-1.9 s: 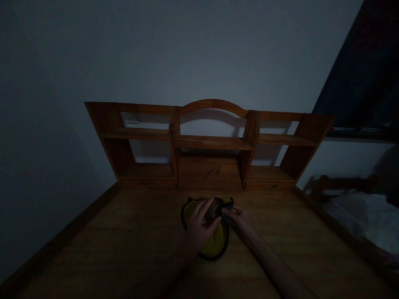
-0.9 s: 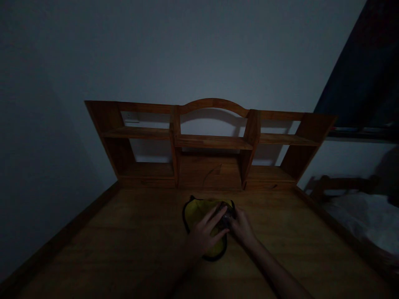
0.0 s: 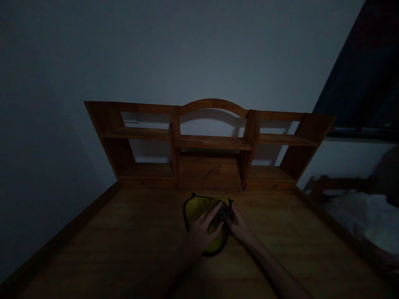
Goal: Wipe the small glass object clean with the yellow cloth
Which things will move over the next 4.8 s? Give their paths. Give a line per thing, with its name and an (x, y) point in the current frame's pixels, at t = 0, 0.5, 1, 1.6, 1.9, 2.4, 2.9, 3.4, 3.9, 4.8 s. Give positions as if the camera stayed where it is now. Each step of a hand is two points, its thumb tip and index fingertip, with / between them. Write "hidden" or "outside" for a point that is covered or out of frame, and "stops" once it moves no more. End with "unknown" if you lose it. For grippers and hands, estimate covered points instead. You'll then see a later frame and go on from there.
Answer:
small round glass object: (222, 215) (222, 216) (220, 212) (220, 214) (220, 214) (220, 214) (220, 212) (220, 213) (218, 217) (212, 209)
left hand: (222, 224)/(222, 204) (225, 227)/(222, 205) (223, 226)/(215, 202) (224, 227)/(215, 205) (224, 228)/(216, 205) (224, 228)/(217, 205) (222, 225)/(217, 205) (223, 225)/(217, 208) (223, 228)/(217, 215) (214, 213)/(212, 205)
right hand: (223, 215)/(222, 201) (227, 214)/(223, 211) (224, 214)/(223, 201) (229, 213)/(224, 203) (228, 213)/(224, 201) (228, 213)/(225, 201) (226, 213)/(224, 201) (228, 213)/(223, 204) (227, 216)/(223, 205) (222, 213)/(222, 201)

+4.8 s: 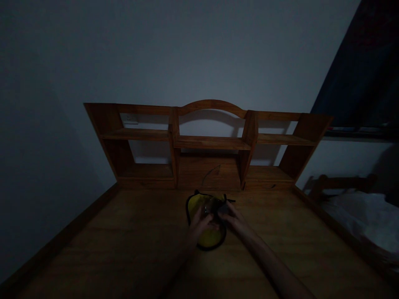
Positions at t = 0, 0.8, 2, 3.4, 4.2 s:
small round glass object: (211, 208) (213, 217) (214, 206) stops
left hand: (213, 213)/(212, 205) (217, 214)/(215, 212) (212, 208)/(209, 200) (216, 213)/(214, 202) (213, 211)/(211, 201)
right hand: (222, 213)/(221, 201) (223, 214)/(220, 209) (225, 211)/(224, 199) (228, 209)/(224, 206) (227, 207)/(222, 206)

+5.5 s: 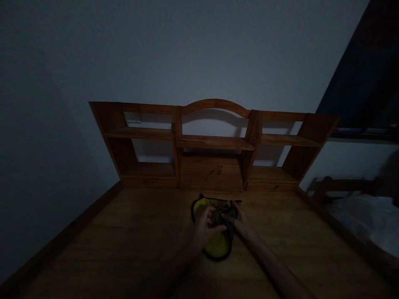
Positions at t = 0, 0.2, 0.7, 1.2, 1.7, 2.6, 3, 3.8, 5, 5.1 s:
small round glass object: (219, 217) (219, 217) (216, 211) (213, 210) (218, 213) (219, 213) (218, 213) (220, 215) stops
yellow cloth with dark trim: (214, 228) (215, 230) (214, 226) (211, 226) (212, 230) (213, 233) (212, 231) (213, 234) stops
left hand: (225, 227)/(217, 212) (226, 229)/(218, 212) (221, 218)/(214, 212) (217, 215)/(210, 209) (224, 223)/(217, 211) (224, 224)/(216, 213) (223, 223)/(216, 211) (225, 227)/(217, 213) stops
right hand: (224, 213)/(227, 205) (223, 214)/(228, 208) (222, 215)/(227, 198) (229, 207)/(227, 199) (225, 212)/(227, 201) (222, 218)/(226, 203) (227, 213)/(225, 202) (224, 220)/(224, 202) stops

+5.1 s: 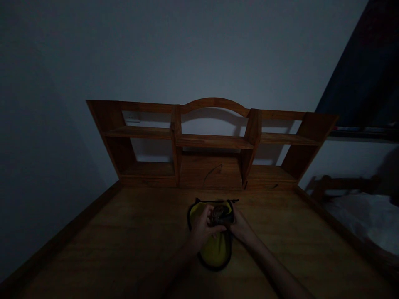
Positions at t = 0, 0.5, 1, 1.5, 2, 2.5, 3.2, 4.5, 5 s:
yellow cloth with dark trim: (212, 235) (211, 233) (213, 235) (213, 234) (213, 234) (212, 235) (213, 235) (213, 234) (220, 223)
left hand: (225, 228)/(216, 214) (225, 227)/(216, 212) (225, 228)/(217, 213) (224, 226)/(216, 212) (225, 228)/(217, 213) (224, 226)/(216, 213) (225, 230)/(217, 213) (218, 214)/(217, 212) (212, 207)/(211, 205)
right hand: (223, 221)/(224, 202) (226, 212)/(224, 201) (220, 217)/(223, 203) (226, 216)/(222, 202) (225, 214)/(224, 201) (223, 218)/(223, 201) (221, 218)/(224, 202) (225, 215)/(222, 203) (241, 197)/(225, 198)

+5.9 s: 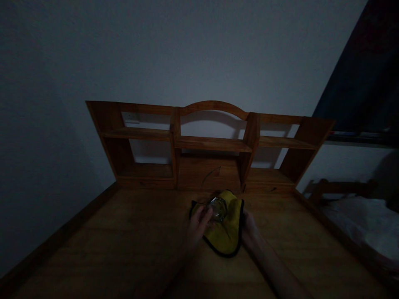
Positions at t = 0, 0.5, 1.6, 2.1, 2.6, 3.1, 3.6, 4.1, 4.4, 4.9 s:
small round glass object: (216, 208) (217, 208) (217, 208) (216, 207) (214, 208) (219, 215) (218, 223) (213, 219) (213, 214) (214, 218)
yellow cloth with dark trim: (221, 224) (218, 225) (217, 226) (217, 225) (217, 225) (216, 225) (218, 227) (218, 228) stops
left hand: (211, 210)/(213, 209) (213, 211)/(213, 209) (214, 214)/(214, 209) (214, 212)/(213, 208) (216, 217)/(210, 209) (223, 229)/(215, 211) (225, 235)/(214, 213) (219, 226)/(215, 218) (216, 223)/(213, 214) (217, 226)/(212, 215)
right hand: (236, 207)/(227, 211) (234, 212)/(225, 211) (226, 214)/(225, 204) (229, 208)/(225, 204) (227, 209)/(226, 205) (224, 216)/(224, 205) (230, 222)/(223, 210) (226, 219)/(222, 205) (224, 216)/(223, 203) (224, 217)/(223, 208)

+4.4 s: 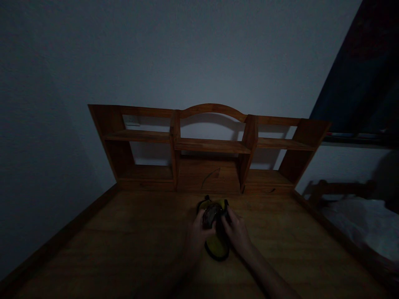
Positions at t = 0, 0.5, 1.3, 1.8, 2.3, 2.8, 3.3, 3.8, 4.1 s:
left hand: (215, 223)/(212, 215) (216, 227)/(211, 216) (214, 224)/(209, 215) (213, 218)/(209, 217) (204, 208)/(208, 216) (206, 212)/(209, 215) (210, 215)/(210, 218) (208, 214)/(211, 216) (211, 217)/(214, 214)

